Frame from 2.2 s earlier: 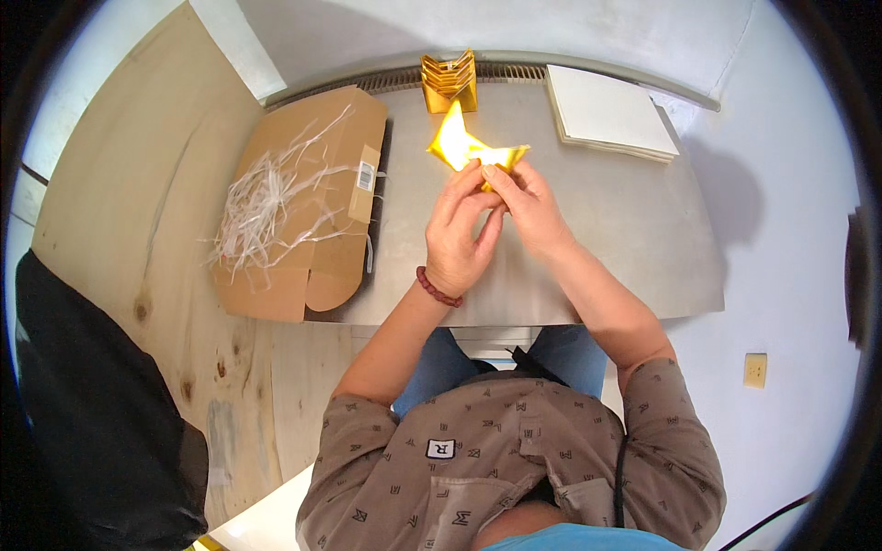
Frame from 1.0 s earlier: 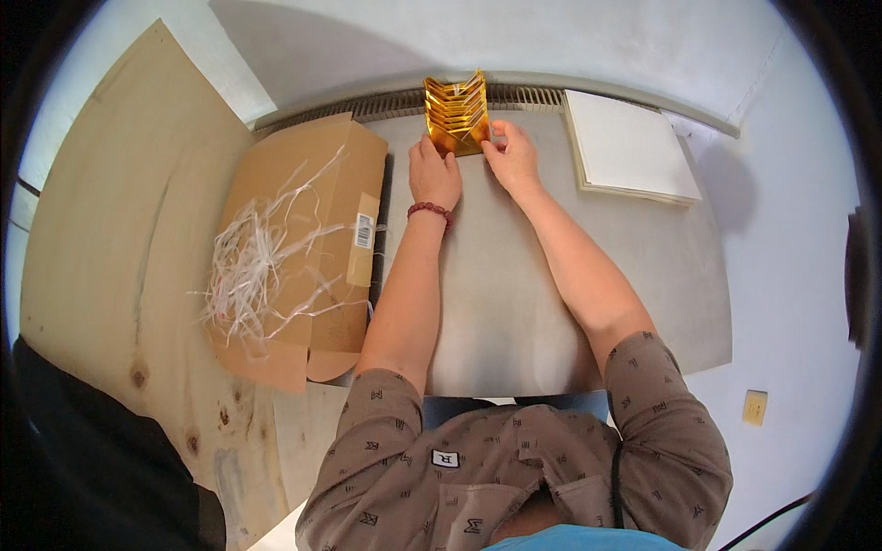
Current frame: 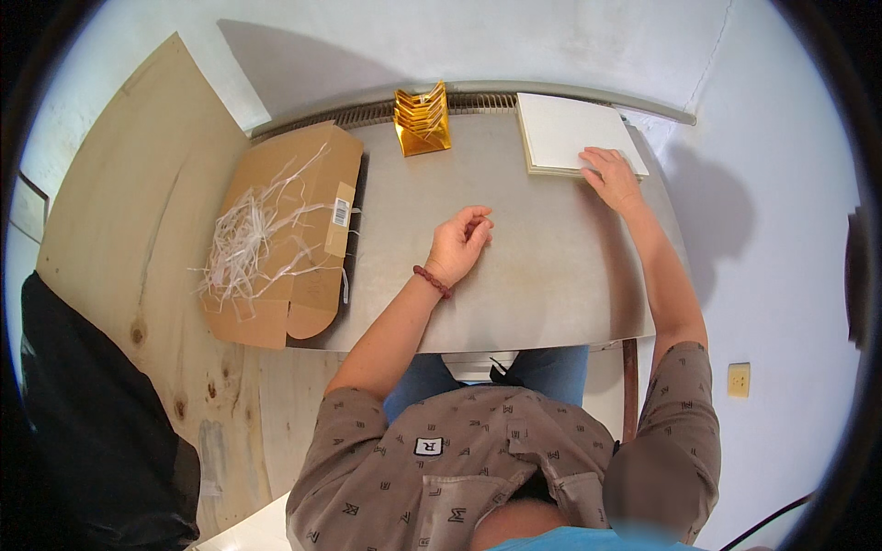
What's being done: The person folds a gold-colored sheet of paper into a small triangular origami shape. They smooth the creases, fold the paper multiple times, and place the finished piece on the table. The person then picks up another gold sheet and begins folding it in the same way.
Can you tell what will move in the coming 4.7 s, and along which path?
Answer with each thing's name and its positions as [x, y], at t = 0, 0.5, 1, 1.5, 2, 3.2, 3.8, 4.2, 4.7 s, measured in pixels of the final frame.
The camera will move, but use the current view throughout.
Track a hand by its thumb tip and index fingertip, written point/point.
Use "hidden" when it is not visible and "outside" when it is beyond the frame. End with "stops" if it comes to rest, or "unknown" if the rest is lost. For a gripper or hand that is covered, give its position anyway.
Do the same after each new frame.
gold foil sheet with white back: [576, 132] [577, 131] [577, 131] [576, 130] [547, 196] [502, 273] [510, 255] [526, 293] [523, 313]
left hand: [486, 224]/[488, 213] [487, 227]/[490, 216] [490, 227]/[492, 218] [490, 227]/[493, 217] [492, 227]/[485, 196] [446, 265]/[444, 266] [496, 260]/[475, 206] [531, 279]/[518, 229] [533, 273]/[526, 244]
right hand: [587, 171]/[583, 153] [591, 169]/[586, 156] [591, 170]/[587, 157] [593, 161]/[590, 155] [569, 227]/[568, 224] [553, 275]/[558, 247] [563, 253]/[567, 206] [577, 263]/[576, 217] [570, 270]/[573, 261]

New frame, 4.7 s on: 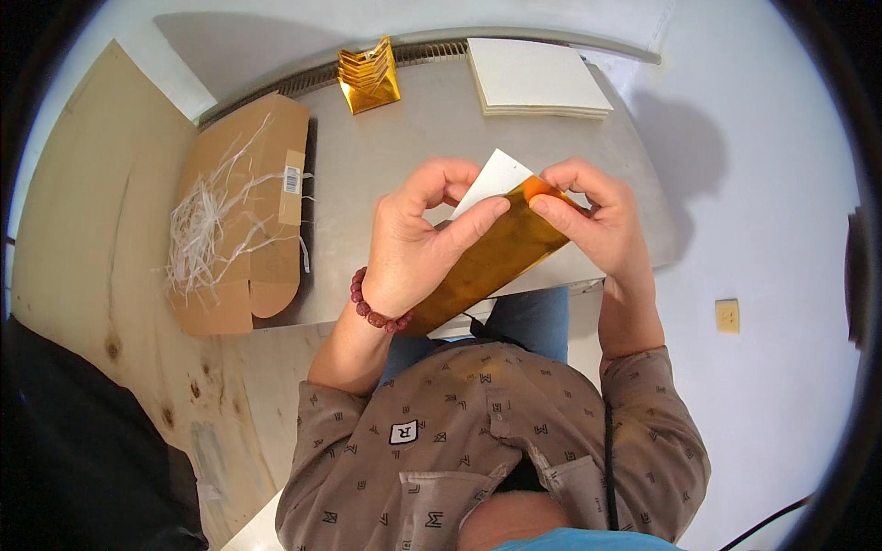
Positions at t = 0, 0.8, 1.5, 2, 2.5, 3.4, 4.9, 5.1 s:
gold foil sheet with white back: [485, 251] [479, 270] [479, 274] [477, 273] [476, 273] [475, 273] [463, 253] [475, 259]
left hand: [494, 209]/[483, 179] [471, 203]/[470, 193] [467, 208]/[468, 197] [467, 206]/[467, 192] [463, 206]/[466, 192] [463, 203]/[466, 189] [444, 175]/[440, 173] [468, 184]/[464, 179]
right hand: [535, 202]/[538, 192] [513, 207]/[518, 202] [507, 214]/[515, 208] [506, 213]/[516, 209] [503, 211]/[515, 208] [505, 210]/[515, 207] [548, 172]/[551, 152] [517, 184]/[516, 161]

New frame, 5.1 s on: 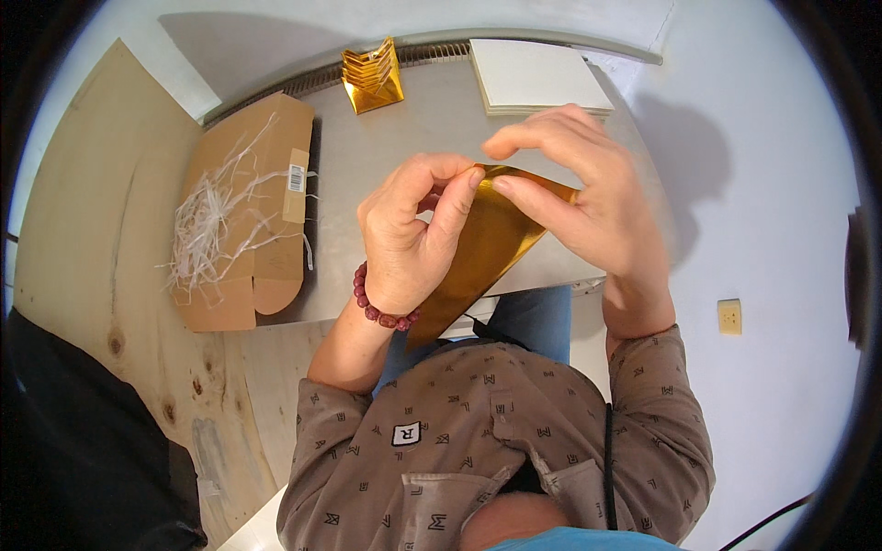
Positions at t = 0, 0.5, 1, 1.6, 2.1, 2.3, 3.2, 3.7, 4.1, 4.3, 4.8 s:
gold foil sheet with white back: [478, 252] [473, 251] [496, 216] [485, 206] [482, 202] [482, 200] [479, 200] [467, 213] [472, 227] stops
left hand: [471, 178]/[467, 173] [473, 185]/[472, 178] [440, 221]/[439, 214] [345, 220]/[342, 206] [341, 220]/[342, 211] [343, 216]/[343, 210] [341, 208]/[346, 212] [383, 206]/[383, 216] [398, 221]/[390, 219] [400, 215]/[406, 203] [424, 221]/[438, 212]
right hand: [519, 177]/[518, 154] [501, 180]/[503, 175] [571, 144]/[567, 141] [658, 131]/[647, 122] [657, 130]/[647, 123] [656, 130]/[646, 123] [650, 131]/[639, 124] [542, 160]/[539, 162] [533, 183]/[536, 182] [535, 182]/[536, 179] [527, 196]/[531, 183]

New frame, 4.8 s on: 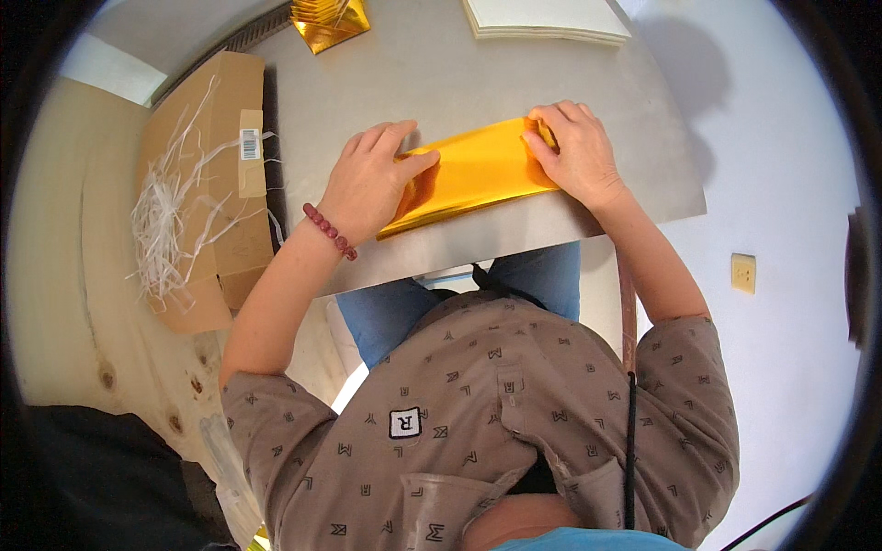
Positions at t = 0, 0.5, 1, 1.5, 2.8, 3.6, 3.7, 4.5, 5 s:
left hand: [409, 171]/[426, 158] [487, 189]/[434, 150] [504, 195]/[433, 146] [491, 200]/[429, 143] stops
right hand: [532, 134]/[536, 118] [509, 195]/[538, 118] [509, 195]/[533, 115] [512, 200]/[534, 115] [527, 194]/[536, 119] [557, 172]/[533, 120] [556, 171]/[534, 120] [547, 148]/[538, 119] [532, 154]/[517, 131]

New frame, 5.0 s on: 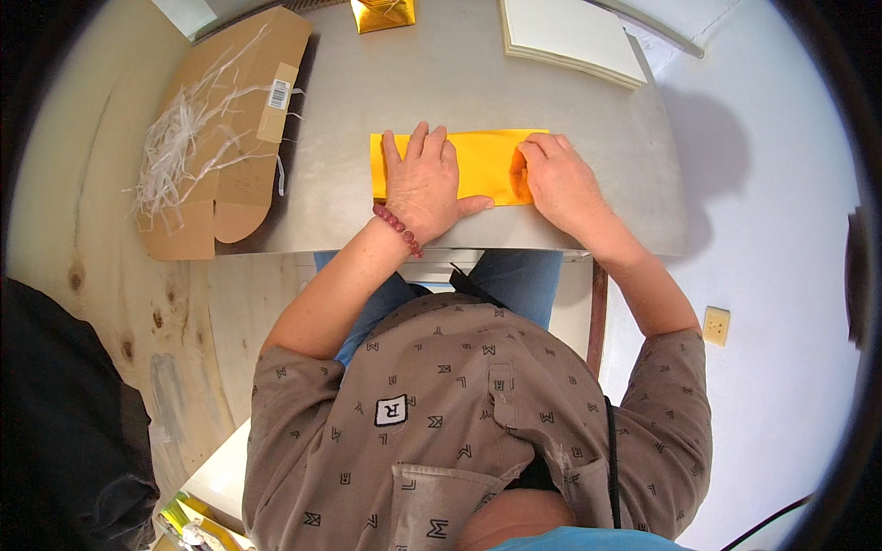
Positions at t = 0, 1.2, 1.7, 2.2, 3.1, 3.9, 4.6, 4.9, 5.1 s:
gold foil sheet with white back: [467, 167] [473, 167] [454, 168] [463, 162] [476, 185] [482, 186] [491, 172] stops
left hand: [482, 203]/[442, 139] [496, 231]/[466, 150] [461, 271]/[449, 205] [437, 208]/[440, 183] [420, 238]/[427, 192] [409, 241]/[411, 206] [407, 234]/[409, 190] [430, 262]/[441, 220] [432, 262]/[438, 214]
right hand: [533, 169]/[524, 146] [509, 182]/[506, 138] [514, 180]/[510, 137] [515, 184]/[509, 140] [550, 181]/[529, 138] [474, 254]/[468, 224] [491, 212]/[493, 198] [492, 211]/[491, 185] [492, 214]/[486, 182]

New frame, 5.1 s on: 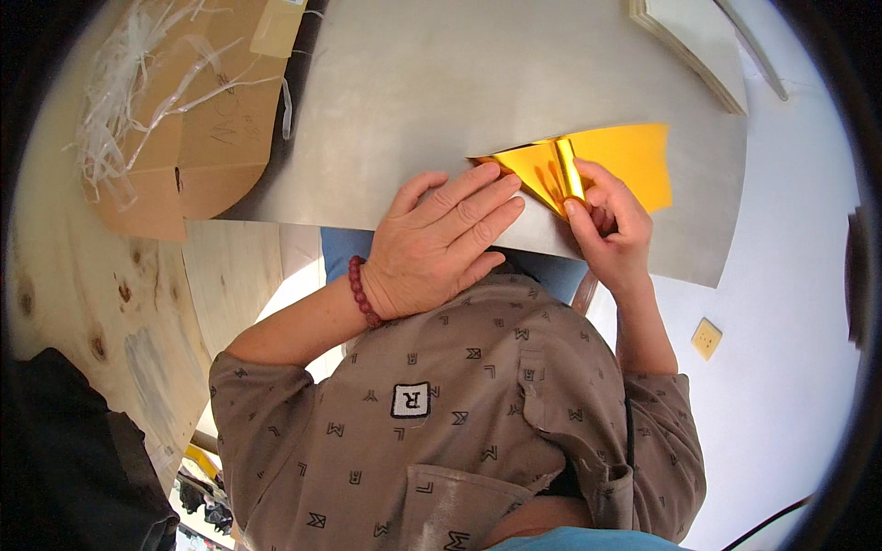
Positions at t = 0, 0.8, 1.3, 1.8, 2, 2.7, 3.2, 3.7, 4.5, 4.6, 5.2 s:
right hand: [567, 203]/[575, 166] [568, 207]/[570, 175] [571, 207]/[573, 175] [573, 205]/[575, 174] [572, 204]/[575, 175] [572, 203]/[571, 175] [561, 200]/[559, 174] [563, 197]/[560, 172] [567, 193]/[566, 169] [568, 193]/[568, 168] [515, 245]/[536, 184]

